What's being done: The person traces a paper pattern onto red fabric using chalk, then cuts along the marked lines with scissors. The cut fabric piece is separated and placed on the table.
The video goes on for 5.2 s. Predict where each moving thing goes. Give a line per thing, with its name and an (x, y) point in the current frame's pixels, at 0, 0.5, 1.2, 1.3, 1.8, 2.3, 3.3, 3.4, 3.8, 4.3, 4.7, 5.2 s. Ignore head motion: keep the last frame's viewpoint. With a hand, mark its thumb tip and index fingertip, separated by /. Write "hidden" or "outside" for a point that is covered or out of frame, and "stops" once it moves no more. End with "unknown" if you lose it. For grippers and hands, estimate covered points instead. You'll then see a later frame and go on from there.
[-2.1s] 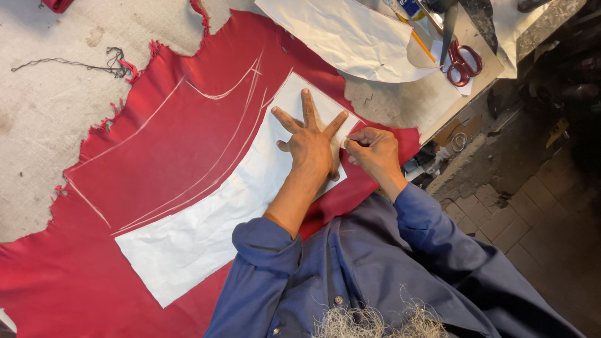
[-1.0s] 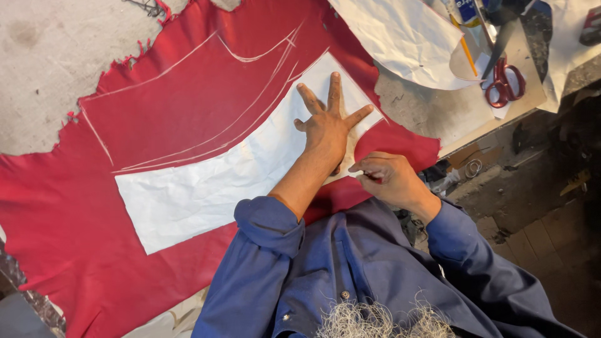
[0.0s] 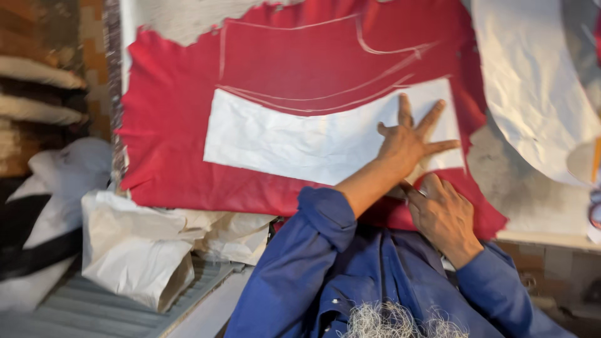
small white tailor's chalk: hidden hidden (252, 109) (216, 94) (202, 94) (199, 93) (198, 133) (195, 139) (206, 104) (222, 54) (230, 28) (229, 34)
left hand: (414, 142)/(464, 136) (282, 162)/(271, 129) (282, 176)/(274, 130) (281, 179)/(274, 131) (280, 185)/(279, 136) (280, 186)/(279, 137) (295, 186)/(292, 140) (297, 186)/(293, 142) (307, 188)/(301, 152) (284, 185)/(281, 136) (257, 190)/(275, 135) (256, 189)/(278, 137)
right hand: (409, 200)/(408, 195) (415, 213)/(407, 190) (256, 111)/(252, 103) (222, 95)/(213, 88) (209, 94)/(198, 92) (204, 91)/(196, 91) (213, 134)/(192, 129) (209, 141)/(189, 135) (275, 166)/(267, 154) (225, 53)/(222, 49) (231, 28)/(230, 28) (230, 31)/(231, 33)

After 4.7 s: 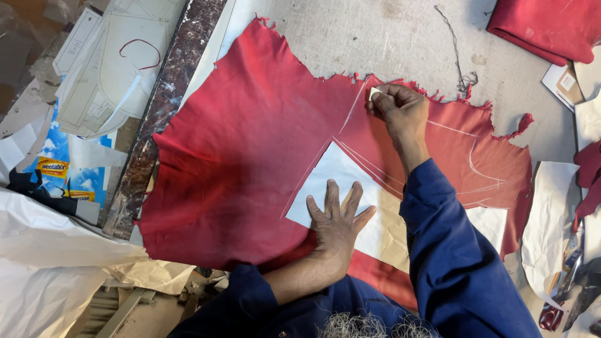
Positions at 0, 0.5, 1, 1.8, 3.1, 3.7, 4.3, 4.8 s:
small white tailor's chalk: (374, 93) (362, 93) (346, 127) (347, 123) (353, 135) (390, 210) (336, 147) (339, 131)
left hand: (331, 245)/(374, 203) (328, 243)/(374, 205) (335, 244)/(375, 205) (334, 248)/(368, 207) (335, 245)/(375, 206) (352, 235)/(375, 197) stops
right hand: (376, 94)/(373, 92) (367, 92)/(365, 93) (351, 124)/(351, 126) (355, 125)/(350, 124) (364, 137)/(360, 135) (392, 213)/(394, 209) (342, 146)/(340, 144) (338, 124)/(338, 125)

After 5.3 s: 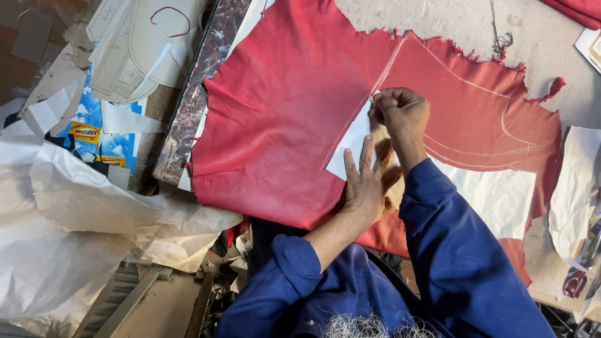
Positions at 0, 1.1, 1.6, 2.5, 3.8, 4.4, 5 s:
small white tailor's chalk: (376, 94) (346, 131) (329, 161) (328, 177) (398, 219) (405, 219) (422, 233)
left hand: (389, 202)/(405, 166) (385, 201)/(385, 165) (385, 188)/(398, 158) (362, 153)/(375, 161) (351, 139)/(385, 168) (348, 138)/(383, 164) (337, 134)/(379, 163)
right hand: (380, 90)/(378, 90) (350, 128)/(349, 130) (329, 167)/(341, 161) (330, 181)/(334, 172) (397, 220)/(398, 215) (406, 223)/(406, 217) (424, 238)/(426, 233)

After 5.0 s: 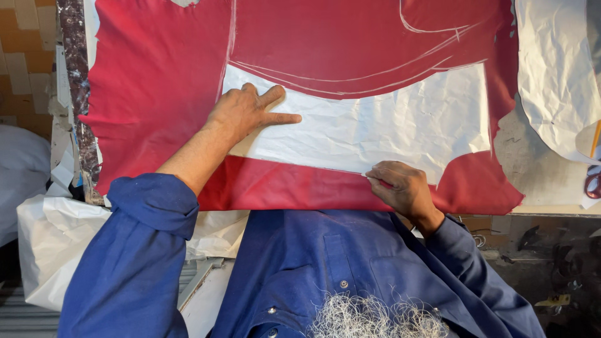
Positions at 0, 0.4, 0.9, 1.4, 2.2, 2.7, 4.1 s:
small white tailor's chalk: (366, 175) (396, 179) (396, 180) (382, 181) (416, 189) (426, 189) (448, 196)
left hand: (242, 105)/(301, 116) (241, 111)/(297, 117) (351, 153)/(366, 149) (352, 143)/(405, 147) (347, 146)/(409, 148) (349, 140)/(406, 145) (372, 172)/(392, 147)
right hand: (370, 179)/(370, 174) (398, 182)/(398, 175) (392, 184)/(393, 176) (387, 187)/(385, 181) (422, 196)/(421, 188) (430, 195)/(429, 187) (447, 203)/(440, 188)

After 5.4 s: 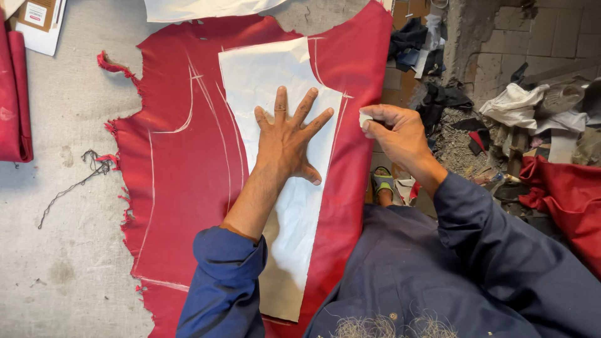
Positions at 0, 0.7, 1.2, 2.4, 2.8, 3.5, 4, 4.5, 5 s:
white paper pattern: (286, 169) (286, 169) (286, 169) (286, 169) (249, 264) (278, 285) outside outside hidden
small white tailor's chalk: (365, 119) (340, 105) (336, 101) (316, 239) (394, 189) (319, 226) outside outside outside
large red fabric sheet: (244, 211) (244, 211) (244, 211) (244, 211) (244, 211) (244, 211) (244, 211) (244, 211) (227, 228)
left hand: (312, 188)/(330, 112) (314, 188)/(337, 102) (314, 189)/(341, 95) (316, 184)/(331, 100) (287, 263)/(235, 221) (284, 269)/(279, 267) outside outside outside
right hand: (366, 123)/(362, 113) (351, 100)/(353, 97) (349, 94)/(352, 94) (332, 222)/(332, 222) (396, 173)/(392, 169) (330, 227)/(325, 225) (327, 18)/(323, 12) (327, 12)/outside (348, 31)/(347, 15)

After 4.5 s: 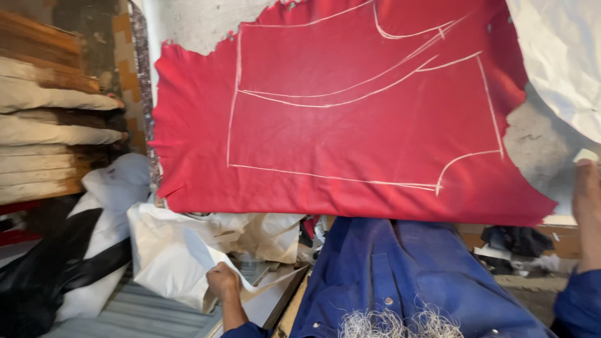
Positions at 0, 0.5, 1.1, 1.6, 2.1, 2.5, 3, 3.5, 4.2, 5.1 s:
large red fabric sheet: (329, 113) (317, 113) (307, 120) (294, 119) (291, 120) (288, 120) (295, 129) (325, 135) (341, 141) (348, 142)
red-handled scissors: outside outside outside outside outside outside outside (577, 144) (552, 148) (504, 147)
left hand: (219, 259)/(221, 266) (192, 156)/(169, 161) (183, 135)/(166, 139) (175, 133)/(167, 139) unknown
right hand: (565, 169)/(585, 168) (540, 198)/(562, 195) (555, 196)/(582, 194) (556, 181)/(574, 193) outside outside outside outside (581, 171)/outside (546, 162)/(571, 140)

